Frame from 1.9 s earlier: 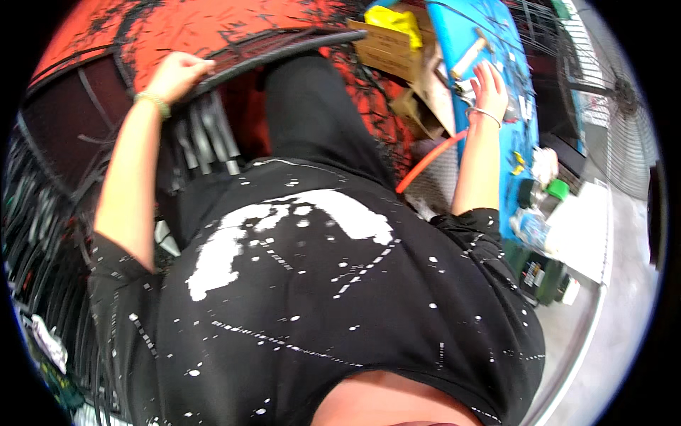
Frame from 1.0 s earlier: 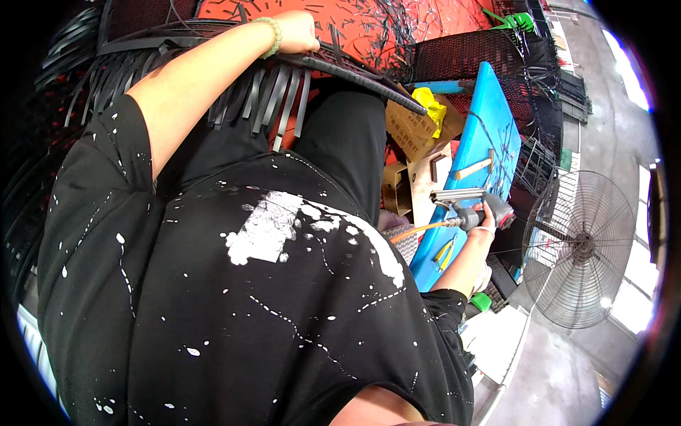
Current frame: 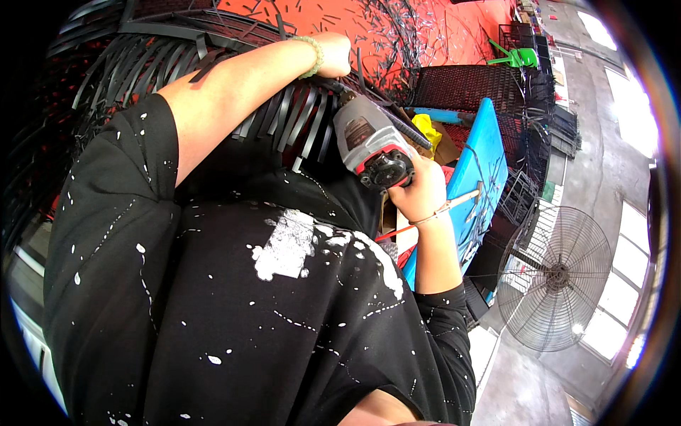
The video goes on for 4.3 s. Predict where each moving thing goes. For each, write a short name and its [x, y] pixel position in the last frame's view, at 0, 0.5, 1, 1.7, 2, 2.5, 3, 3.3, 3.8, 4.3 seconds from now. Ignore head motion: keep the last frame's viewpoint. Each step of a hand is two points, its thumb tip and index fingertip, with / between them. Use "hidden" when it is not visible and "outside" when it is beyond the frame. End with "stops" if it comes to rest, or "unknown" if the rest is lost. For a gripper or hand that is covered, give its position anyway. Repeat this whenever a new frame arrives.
grey and red pneumatic staple gun: [371, 143] [372, 137] [486, 198] [456, 242] stops
yellow-handled cutting pliers: [426, 270] [426, 270] [426, 270] [426, 270] [426, 270] [443, 286] [396, 121] [380, 106] [380, 105] [449, 189]
black plastic rattan strip: hidden hidden hidden [315, 62] [325, 62] [343, 75] [345, 77] [344, 79] [342, 71] hidden
left hand: [344, 69]/[325, 69] [343, 67]/[324, 67] [335, 67]/[320, 68] [325, 57]/[308, 63] [332, 54]/[317, 62] [363, 39]/[345, 65] [370, 43]/[351, 69] [369, 46]/[351, 71] [360, 38]/[347, 58] [356, 35]/[357, 28]
right hand: [381, 179]/[393, 142] [381, 174]/[392, 140] [448, 202]/[453, 200] [461, 246]/[450, 239] [441, 256]/[441, 271] [455, 280]/[435, 278] [377, 134]/[404, 116] [365, 123]/[390, 101] [362, 114]/[386, 99] [427, 185]/[451, 183]

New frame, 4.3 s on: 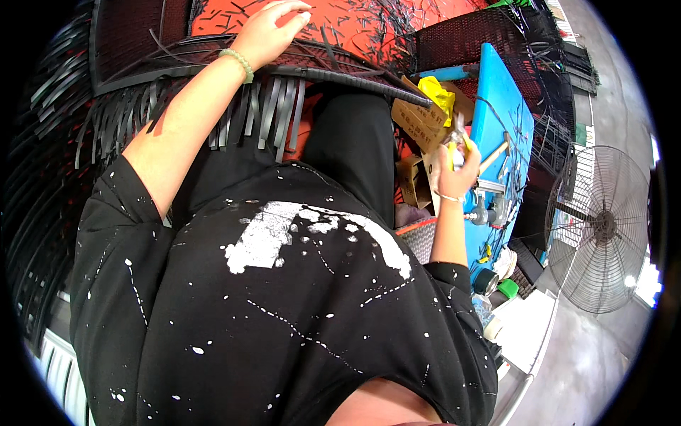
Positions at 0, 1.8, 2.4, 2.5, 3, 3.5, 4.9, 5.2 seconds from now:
yellow-handled cutting pliers: [456, 146] [475, 250] stops
black plastic rattan strip: hidden [345, 65] [325, 10] [325, 8] [308, 57] [310, 60] [295, 74] [294, 73]
left hand: [306, 17]/[307, 10] [351, 77]/[337, 109] [334, 20]/[337, 34] [332, 16]/[334, 33] [289, 80]/[288, 43] [286, 86]/[289, 43] [288, 101]/[293, 89] [287, 100]/[295, 87]
right hand: [441, 148]/[466, 140] [325, 78]/[326, 71] [328, 68]/[341, 42] [329, 64]/[329, 45] [318, 47]/[315, 36] [302, 55]/[301, 54] [301, 81]/[300, 62] [301, 78]/[299, 55]

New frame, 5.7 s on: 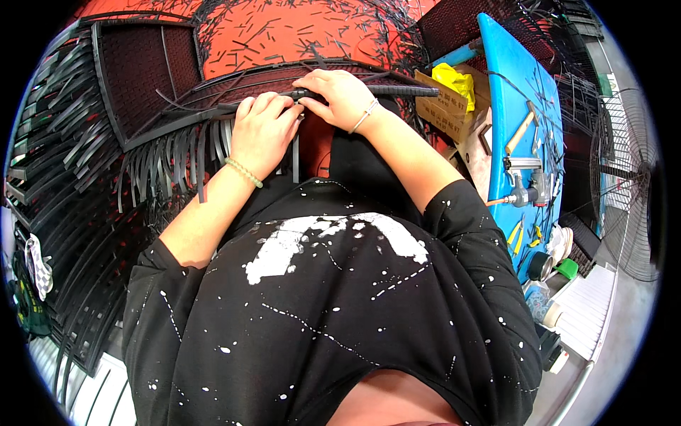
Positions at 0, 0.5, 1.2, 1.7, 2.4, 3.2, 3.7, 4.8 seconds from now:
grey and red pneumatic staple gun: [529, 184] [529, 184] [529, 184] [529, 184] [527, 184] [538, 181] [417, 103] [333, 125]
black plastic rattan strip: [296, 98] [297, 100] [293, 80] [293, 86] [284, 78] hidden hidden hidden
left hand: [296, 122]/[300, 108] [300, 118]/[299, 113] [298, 71]/[287, 79] [299, 77]/[288, 87] [293, 75]/[281, 86] [308, 76]/[300, 80] [309, 74]/[299, 80] [309, 75]/[294, 83]
right hand: [305, 102]/[300, 84] [303, 101]/[299, 89] [309, 106]/[305, 88] [304, 109]/[303, 88] [539, 186]/[533, 188] [545, 172]/[542, 174] [440, 136]/[443, 114] [386, 147]/[376, 108]

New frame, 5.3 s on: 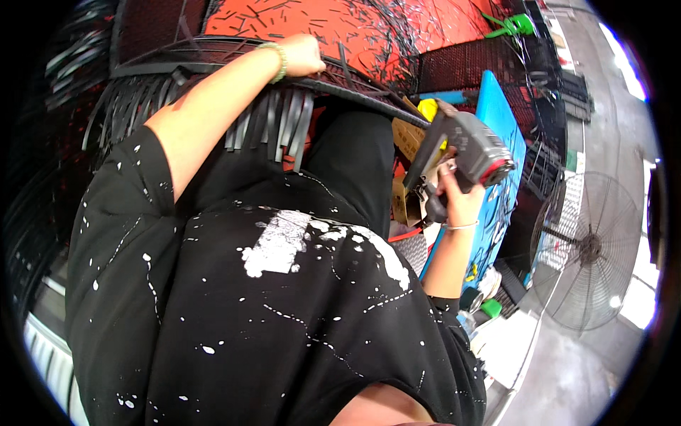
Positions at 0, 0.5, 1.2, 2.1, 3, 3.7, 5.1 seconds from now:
grey and red pneumatic staple gun: [466, 147] [470, 224] [479, 219] stops
yellow-handled cutting pliers: hidden hidden [460, 260] [380, 108] [352, 92] [488, 214] [464, 261]
black plastic rattan strip: hidden [308, 69] [298, 58] [322, 66] [318, 63] hidden hidden
left hand: [323, 68]/[311, 72] [315, 64]/[301, 72] [314, 24]/[311, 44] [337, 36]/[324, 59] [331, 31]/[324, 56] [332, 59]/[343, 35] [341, 84]/[329, 113]
right hand: [443, 169]/[449, 161] [478, 225]/[469, 217] [458, 250]/[463, 268] [379, 128]/[396, 96] [354, 105]/[371, 80] [480, 205]/[495, 213] [328, 101]/[332, 81]

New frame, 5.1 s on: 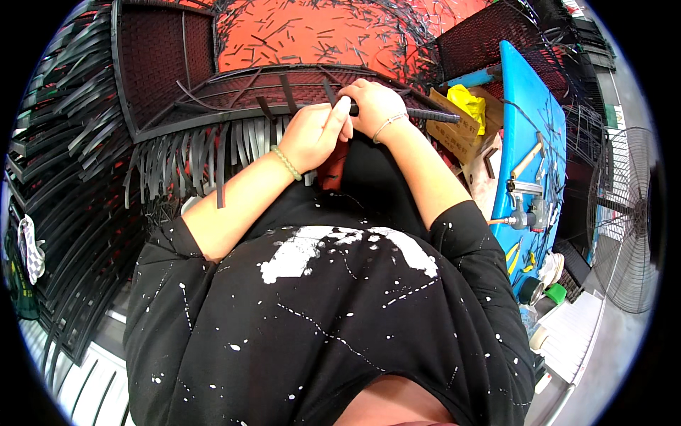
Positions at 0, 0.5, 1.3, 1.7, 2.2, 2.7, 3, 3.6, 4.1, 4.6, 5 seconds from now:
black plastic rattan strip: [330, 93] [343, 91] [329, 51] [331, 85] [331, 98] [270, 97] [255, 99] [254, 100] [261, 92] [261, 97] [268, 90]
left hand: [345, 102]/[344, 131] [363, 97]/[356, 141] [332, 63]/[328, 64] [315, 116]/[304, 91] [314, 121]/[308, 93] [322, 140]/[319, 133] [314, 138]/[318, 126] [315, 131]/[317, 119] [320, 132]/[318, 125] stops
right hand: [346, 116]/[345, 95] [347, 111]/[347, 98] [335, 87]/[330, 78] [333, 72]/[328, 65] [326, 94]/[320, 93] [332, 117]/[323, 99] [326, 116]/[322, 97] [324, 114]/[325, 97] [325, 112]/[325, 100] stops

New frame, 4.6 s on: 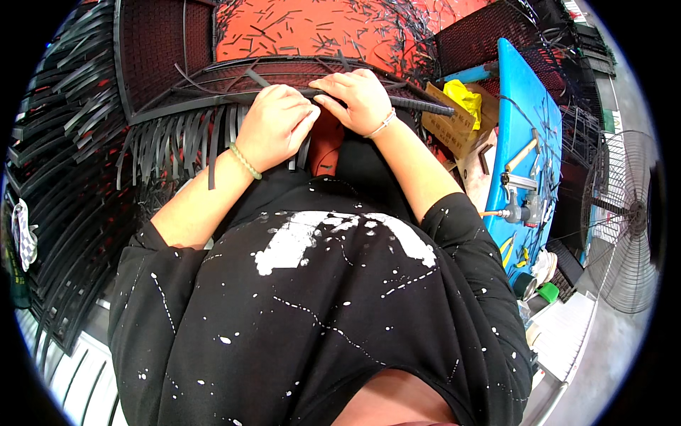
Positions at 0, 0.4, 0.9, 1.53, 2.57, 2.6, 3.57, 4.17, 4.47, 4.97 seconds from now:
grey and red pneumatic staple gun: [521, 202] [521, 202] [521, 202] [521, 202] [521, 202] [521, 202] [521, 200] [525, 210] [532, 161] [387, 138]
black plastic rattan strip: [257, 79] [265, 73] [312, 78] [306, 78] [311, 80] [311, 80] [303, 79] [309, 78] [302, 76] hidden
left hand: [314, 115]/[311, 109] [312, 114]/[311, 110] [320, 66]/[302, 74] [314, 68]/[297, 80] [318, 71]/[306, 77] [317, 71]/[306, 77] [312, 71]/[290, 75] [317, 73]/[293, 81] [308, 72]/[289, 81] [328, 71]/[304, 77]
right hand: [319, 100]/[316, 86] [318, 97]/[316, 88] [318, 104]/[319, 85] [310, 96]/[315, 85] [306, 97]/[316, 84] [306, 98]/[315, 84] [530, 214]/[515, 215] [534, 202]/[529, 205] [515, 172]/[518, 168] [413, 175]/[409, 127]

